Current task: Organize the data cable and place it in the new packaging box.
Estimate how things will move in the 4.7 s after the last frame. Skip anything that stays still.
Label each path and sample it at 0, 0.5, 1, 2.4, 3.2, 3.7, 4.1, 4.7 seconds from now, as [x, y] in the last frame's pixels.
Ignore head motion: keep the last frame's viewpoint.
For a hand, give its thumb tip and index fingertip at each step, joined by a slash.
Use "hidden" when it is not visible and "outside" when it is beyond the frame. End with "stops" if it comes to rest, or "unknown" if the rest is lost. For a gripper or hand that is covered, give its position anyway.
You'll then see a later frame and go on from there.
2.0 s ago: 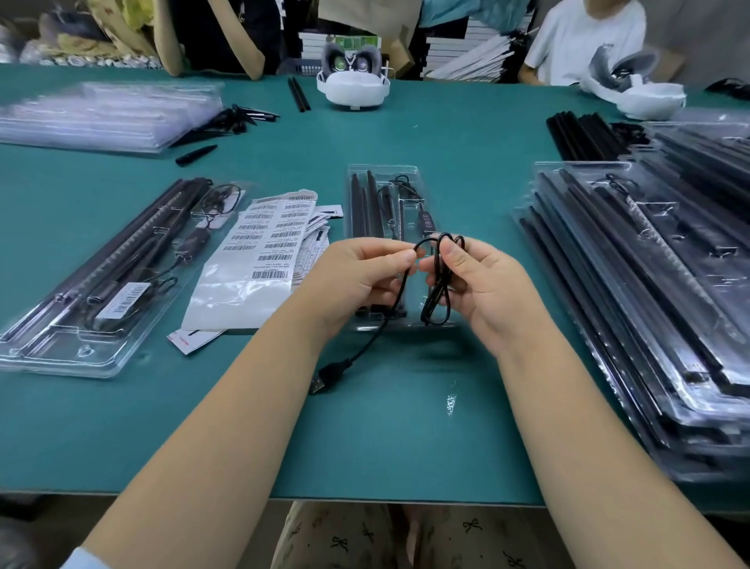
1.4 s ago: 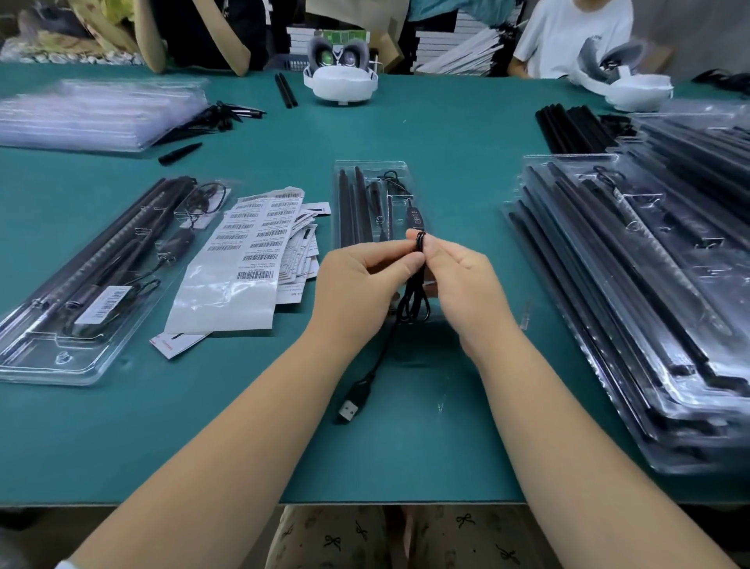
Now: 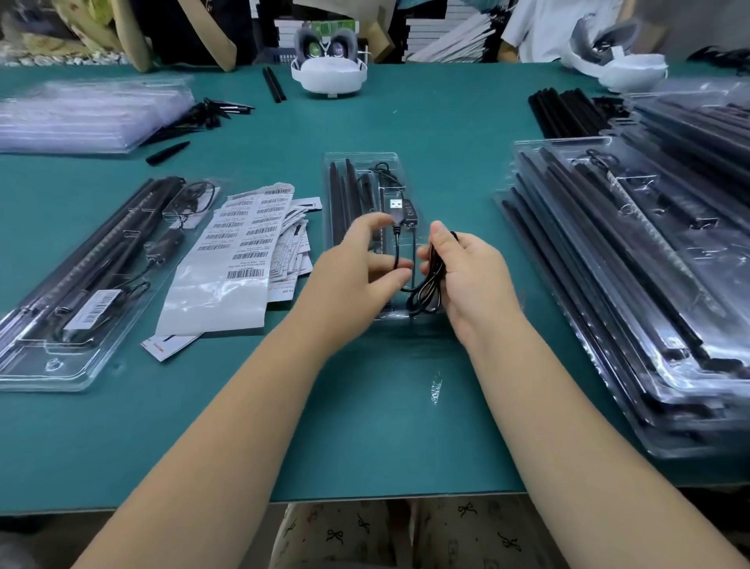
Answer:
black USB cable: [427, 279] [435, 276] [444, 294] [479, 308] [452, 303] [444, 319] [441, 324] [443, 327]
clear blister package with black rods: [370, 232] [370, 232] [368, 234] [375, 237] [357, 217] [351, 229] stops
left hand: [408, 270]/[405, 223] [410, 277]/[400, 280] [446, 304]/[428, 293] [434, 287]/[426, 285] [386, 264]/[387, 278] [422, 272]/[412, 275] [409, 265]/[409, 274] [402, 256]/[404, 269]
right hand: [430, 221]/[423, 243] [457, 221]/[440, 234] [454, 214]/[446, 236] [488, 243]/[489, 255] [438, 247]/[425, 262] [429, 283]/[418, 283] [425, 291]/[418, 279] [431, 286]/[426, 287]

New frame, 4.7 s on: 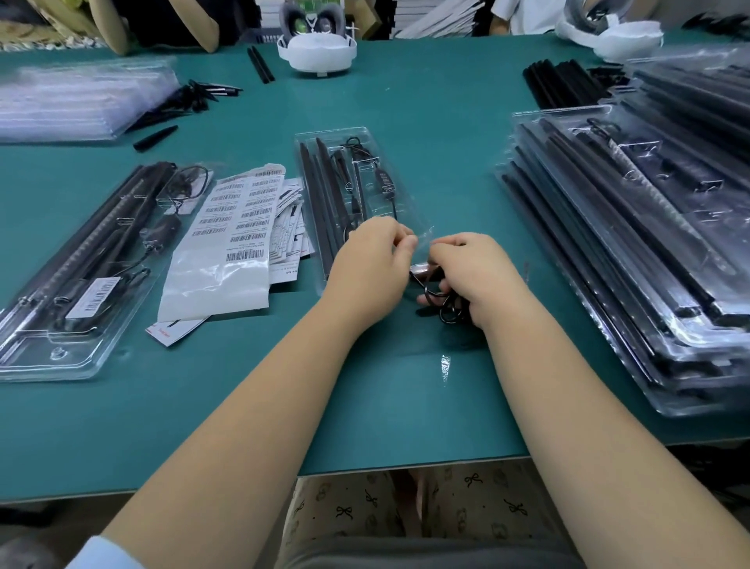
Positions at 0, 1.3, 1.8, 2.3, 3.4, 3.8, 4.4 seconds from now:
black USB cable: [448, 303] [484, 197] [478, 231] [466, 215] [499, 243] [472, 217] [428, 246]
left hand: [405, 232]/[408, 246] [442, 282]/[390, 286] [461, 245]/[465, 264] [448, 227]/[455, 249] [434, 277]/[433, 271] [437, 253]/[434, 257] [447, 226]/[431, 248]
right hand: [435, 262]/[430, 265] [476, 151]/[463, 164] [491, 148]/[481, 155] [562, 169]/[507, 165] [505, 171]/[512, 193] [442, 214]/[457, 227] [415, 259]/[418, 218]

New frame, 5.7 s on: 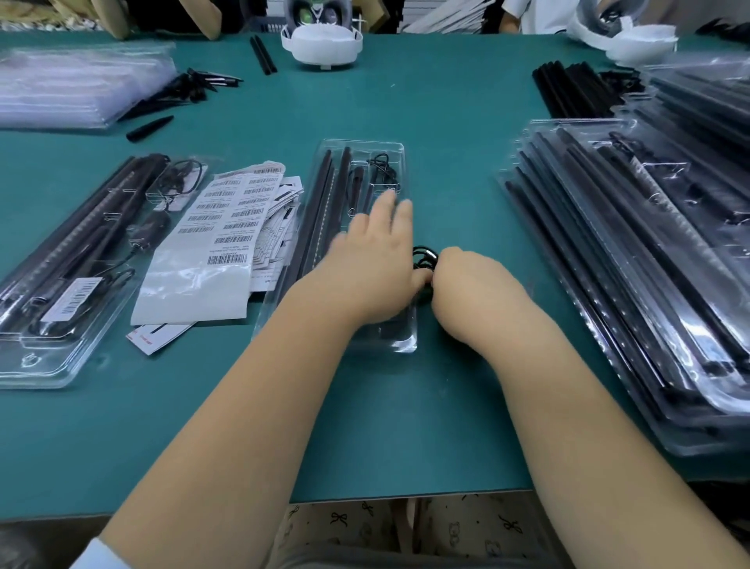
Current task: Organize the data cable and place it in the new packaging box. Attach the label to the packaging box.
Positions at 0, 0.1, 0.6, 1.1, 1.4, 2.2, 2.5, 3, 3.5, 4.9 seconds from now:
black USB cable: [424, 263] [427, 260] [437, 255] [442, 252] [415, 263] [402, 284] [396, 277] stops
white barcode label sheet: [209, 244] [209, 244] [209, 244] [209, 244] [209, 244] [209, 244] [209, 244] [209, 244] [209, 244] [206, 208]
left hand: [431, 269]/[403, 205] [429, 291]/[377, 221] [412, 259]/[361, 271] [423, 267]/[368, 284] [410, 255]/[360, 276] [411, 311]/[365, 271] [416, 338]/[357, 292] [394, 328]/[398, 269] [387, 324]/[392, 272] [226, 237]/[226, 221]
right hand: [453, 284]/[453, 283] [454, 286]/[456, 284] [422, 248]/[421, 267] [421, 231]/[434, 251] [416, 252]/[422, 241] [422, 327]/[409, 269] [393, 310]/[403, 278] [392, 300]/[425, 311] [416, 287]/[406, 291] [437, 283]/[407, 269]

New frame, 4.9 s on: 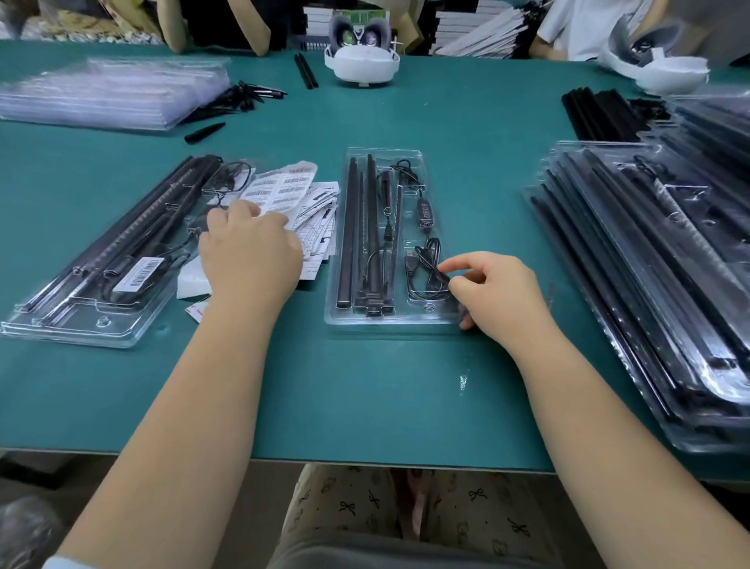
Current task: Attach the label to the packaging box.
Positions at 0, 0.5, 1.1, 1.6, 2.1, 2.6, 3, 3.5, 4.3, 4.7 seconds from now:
white barcode label sheet: [264, 202] [254, 210] [246, 222] [251, 215] [232, 220] [253, 259] stops
small white instruction card: hidden hidden hidden hidden hidden [312, 178] [335, 214] [415, 220] [507, 250] [465, 271]
small white instruction card: hidden hidden hidden hidden hidden [310, 131] [336, 158] [255, 235] stops
left hand: [275, 230]/[273, 217] [299, 242]/[293, 238] [298, 244]/[305, 243] [313, 242]/[290, 223] [322, 203]/[304, 212] [294, 147]/[296, 161] [328, 173]/[336, 163] [414, 207]/[412, 206] [468, 310]/[444, 265] [440, 254]/[413, 260]
right hand: [461, 283]/[435, 268] [460, 281]/[435, 269] [460, 281]/[436, 270] [459, 280]/[437, 270] [456, 277]/[438, 272] [459, 271]/[438, 272] [451, 262]/[437, 274] [444, 262]/[434, 263] [524, 267]/[511, 266] [473, 268]/[472, 248]

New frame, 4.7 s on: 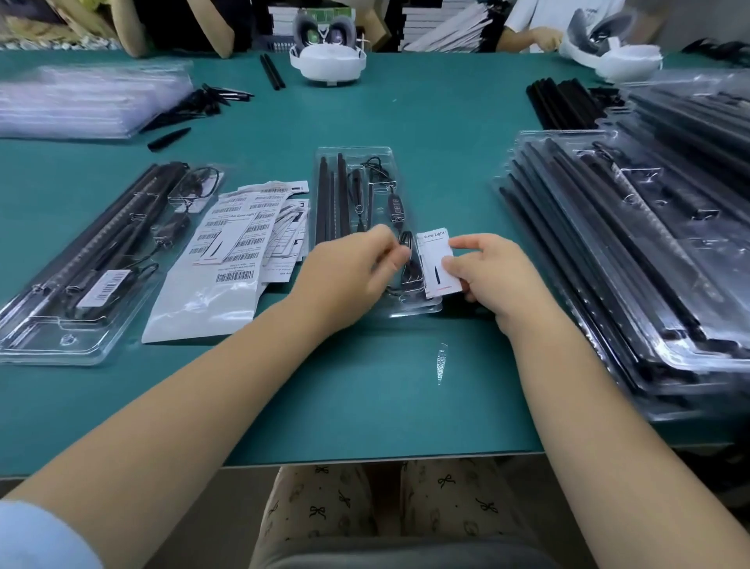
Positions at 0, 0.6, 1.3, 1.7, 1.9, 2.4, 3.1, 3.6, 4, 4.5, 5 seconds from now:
small white instruction card: [437, 263] [432, 260] [405, 252] [399, 241] [395, 243] [394, 264] stops
left hand: [410, 248]/[385, 256] [408, 254]/[388, 255] [411, 256]/[388, 258] [411, 265]/[390, 271] [423, 277]/[399, 281] [389, 257]/[399, 228] [410, 280]/[396, 232] [413, 295]/[400, 234] [407, 317]/[400, 234] [398, 285]/[404, 236] [400, 287]/[405, 235]
right hand: [445, 259]/[443, 240] [441, 256]/[439, 237] [411, 250]/[415, 256] [404, 269]/[396, 238] [404, 270]/[395, 237] [413, 270]/[387, 233] [418, 268]/[392, 246] [413, 269]/[398, 239] [438, 267]/[419, 239] [402, 295]/[413, 274] [404, 272]/[402, 243]

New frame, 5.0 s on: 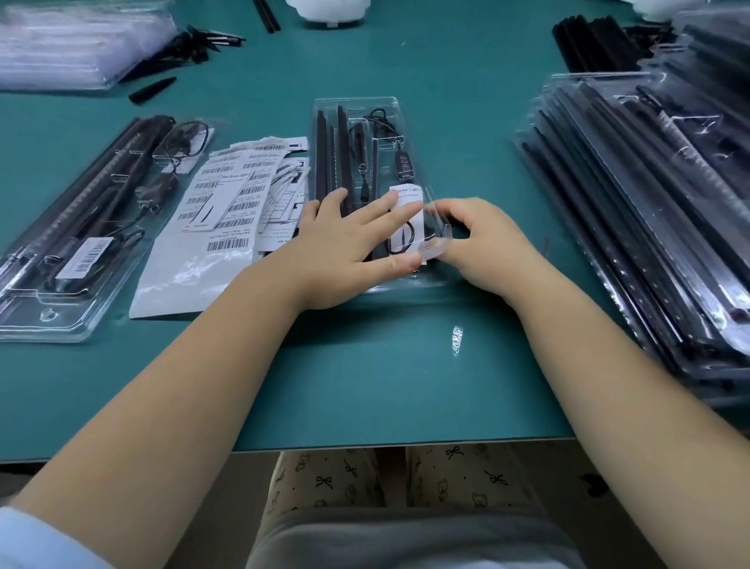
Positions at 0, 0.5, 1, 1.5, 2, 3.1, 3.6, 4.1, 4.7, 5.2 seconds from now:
black USB cable: [407, 238] [407, 238] [407, 238] [407, 238] [407, 238] [406, 236] [398, 218] [405, 219] [396, 140] [331, 201]
clear blister package with black rods: [369, 188] [376, 188] [375, 190] [372, 191] [375, 188] [369, 183] [361, 178] [373, 175] [396, 125] [355, 170]
small white instruction card: [407, 223] [407, 223] [407, 223] [407, 223] [407, 223] [411, 220] [402, 203] [408, 202] [387, 94] hidden
left hand: [414, 255]/[419, 197] [418, 272]/[422, 207] [419, 276]/[422, 207] [423, 285]/[424, 210] [444, 267]/[430, 191] [407, 205]/[420, 174] [408, 205]/[409, 165] [417, 211]/[413, 172] [363, 105]/[389, 99] [365, 184]/[359, 187]
right hand: [417, 238]/[414, 206] [434, 261]/[420, 214] [442, 248]/[430, 244] [430, 247]/[423, 197] [440, 248]/[416, 203] [400, 253]/[415, 272] [414, 243]/[433, 254] [407, 248]/[417, 261] [459, 157]/[503, 185] [316, 287]/[386, 258]

